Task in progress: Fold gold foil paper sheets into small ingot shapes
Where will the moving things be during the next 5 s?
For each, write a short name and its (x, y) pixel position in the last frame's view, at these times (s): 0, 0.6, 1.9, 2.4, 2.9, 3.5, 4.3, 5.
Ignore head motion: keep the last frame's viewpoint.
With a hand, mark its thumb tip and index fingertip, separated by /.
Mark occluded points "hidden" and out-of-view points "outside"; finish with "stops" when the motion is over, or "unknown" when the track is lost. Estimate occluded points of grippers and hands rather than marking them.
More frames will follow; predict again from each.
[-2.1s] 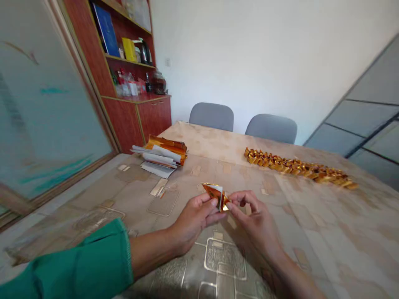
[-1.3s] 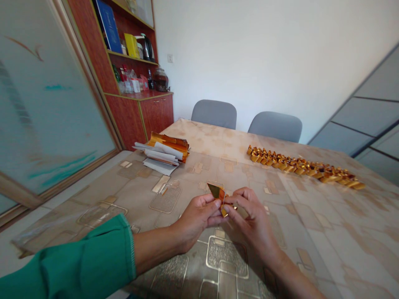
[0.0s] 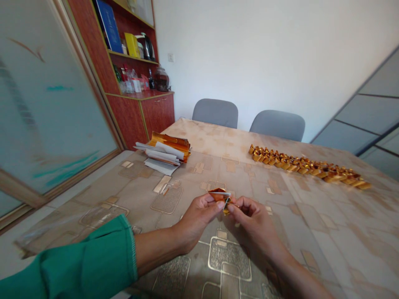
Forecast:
folded gold foil sheet: (221, 199) (222, 197) (222, 196) (220, 194) (219, 194) (220, 195) (232, 194) (224, 189)
left hand: (228, 203)/(232, 200) (227, 202)/(223, 192) (226, 201)/(223, 194) (223, 197)/(218, 190) (223, 197)/(218, 190) (227, 200)/(222, 196) (220, 191)/(218, 177) (224, 192)/(220, 194)
right hand: (228, 204)/(233, 215) (224, 209)/(229, 217) (231, 204)/(233, 218) (230, 204)/(228, 219) (226, 207)/(226, 215) (225, 209)/(227, 215) (237, 202)/(238, 212) (240, 197)/(239, 204)

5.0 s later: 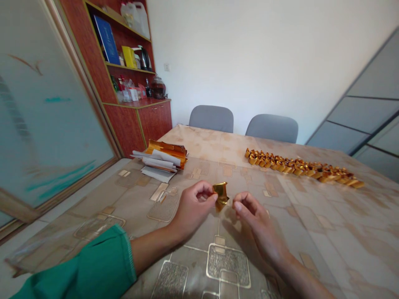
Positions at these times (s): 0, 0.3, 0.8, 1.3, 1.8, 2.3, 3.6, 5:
folded gold foil sheet: (221, 194) (227, 211) (226, 213) (222, 211) (220, 217) (223, 209) (223, 202) (224, 208)
left hand: (220, 197)/(217, 199) (227, 209)/(218, 211) (227, 207)/(220, 207) (218, 204)/(215, 200) (222, 208)/(214, 206) (225, 206)/(220, 209) (222, 203)/(214, 203) (224, 211)/(218, 211)
right hand: (236, 202)/(235, 209) (227, 208)/(226, 208) (225, 210)/(227, 203) (228, 221)/(223, 194) (228, 231)/(219, 227) (225, 211)/(226, 221) (228, 210)/(230, 205) (225, 214)/(227, 214)

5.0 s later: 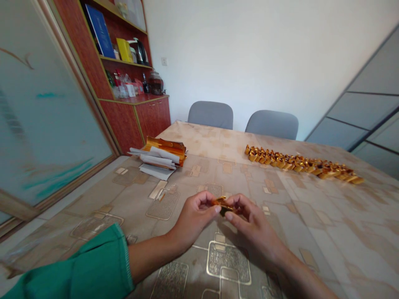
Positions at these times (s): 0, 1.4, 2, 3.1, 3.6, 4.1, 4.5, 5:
folded gold foil sheet: (224, 206) (232, 217) (229, 217) (234, 217) (229, 219) (228, 217) (228, 217) (230, 220)
left hand: (225, 209)/(218, 209) (229, 213)/(224, 213) (226, 214)/(220, 214) (231, 216)/(225, 215) (227, 214)/(221, 213) (223, 211)/(222, 216) (224, 206)/(223, 213) (226, 207)/(223, 217)
right hand: (225, 212)/(227, 211) (231, 205)/(231, 214) (230, 207)/(234, 217) (231, 204)/(234, 217) (230, 206)/(232, 216) stops

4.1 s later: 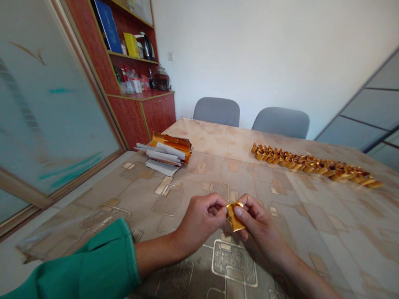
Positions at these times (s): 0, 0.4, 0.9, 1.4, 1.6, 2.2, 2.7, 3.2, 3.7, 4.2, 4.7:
folded gold foil sheet: (235, 217) (235, 217) (237, 220) (238, 220) (238, 220) (237, 212) (237, 213) (230, 205) (235, 203) (235, 207) (232, 212)
left hand: (229, 210)/(228, 215) (231, 205)/(229, 213) (234, 206)/(230, 217) (239, 217)/(231, 215) (238, 217)/(233, 212) (232, 211)/(230, 209) (236, 213)/(232, 206) (228, 204)/(221, 202) (229, 201)/(226, 199) (232, 205)/(227, 202) (230, 207)/(228, 204)
right hand: (236, 206)/(239, 217) (237, 204)/(239, 216) (236, 207)/(238, 217) (239, 208)/(237, 217) (238, 206)/(237, 215) (239, 208)/(231, 206) (239, 205)/(230, 202) (236, 205)/(233, 193) (231, 220)/(233, 205) (230, 209)/(235, 210) (236, 210)/(228, 203)

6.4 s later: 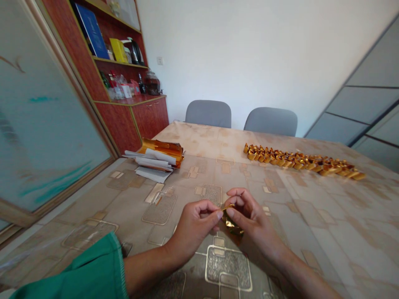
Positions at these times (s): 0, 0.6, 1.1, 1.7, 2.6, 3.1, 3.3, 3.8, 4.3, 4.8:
folded gold foil sheet: (231, 219) (229, 215) (221, 207) (225, 205) (225, 205) (227, 210) (224, 209) (222, 203) (222, 211) (225, 209)
left hand: (227, 212)/(223, 220) (226, 207)/(215, 210) (218, 201)/(209, 199) (225, 208)/(217, 209) (225, 210)/(222, 209) (229, 214)/(222, 213) (226, 209)/(218, 208) (226, 208)/(219, 201) (228, 219)/(219, 207) (229, 219)/(220, 210)
right hand: (229, 207)/(230, 199) (234, 203)/(232, 213) (235, 207)/(228, 194) (227, 206)/(232, 217) (227, 211)/(230, 220) (225, 212)/(236, 207) (233, 202)/(233, 211) (227, 207)/(234, 223) (224, 215)/(220, 225) (230, 208)/(227, 224)

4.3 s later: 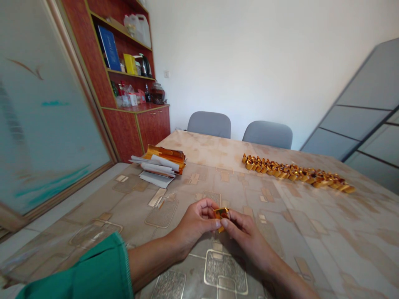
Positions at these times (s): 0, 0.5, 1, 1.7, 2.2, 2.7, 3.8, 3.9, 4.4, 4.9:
folded gold foil sheet: (221, 216) (224, 214) (227, 208) (224, 210) (230, 224) (229, 226) (223, 228) (223, 226) (228, 222) (227, 232)
left hand: (227, 223)/(218, 212) (228, 223)/(219, 215) (223, 211)/(218, 211) (222, 209)/(218, 211) (229, 219)/(221, 223) (227, 223)/(228, 228) (222, 224)/(221, 215) (222, 223)/(221, 216) (218, 211)/(222, 213) (225, 223)/(223, 225)
right hand: (223, 219)/(219, 229) (228, 213)/(225, 228) (227, 214)/(229, 224) (223, 218)/(228, 231) (234, 214)/(223, 223) (234, 222)/(229, 231) (231, 220)/(236, 238) (230, 220)/(231, 235) (232, 218)/(225, 225) (230, 221)/(237, 244)

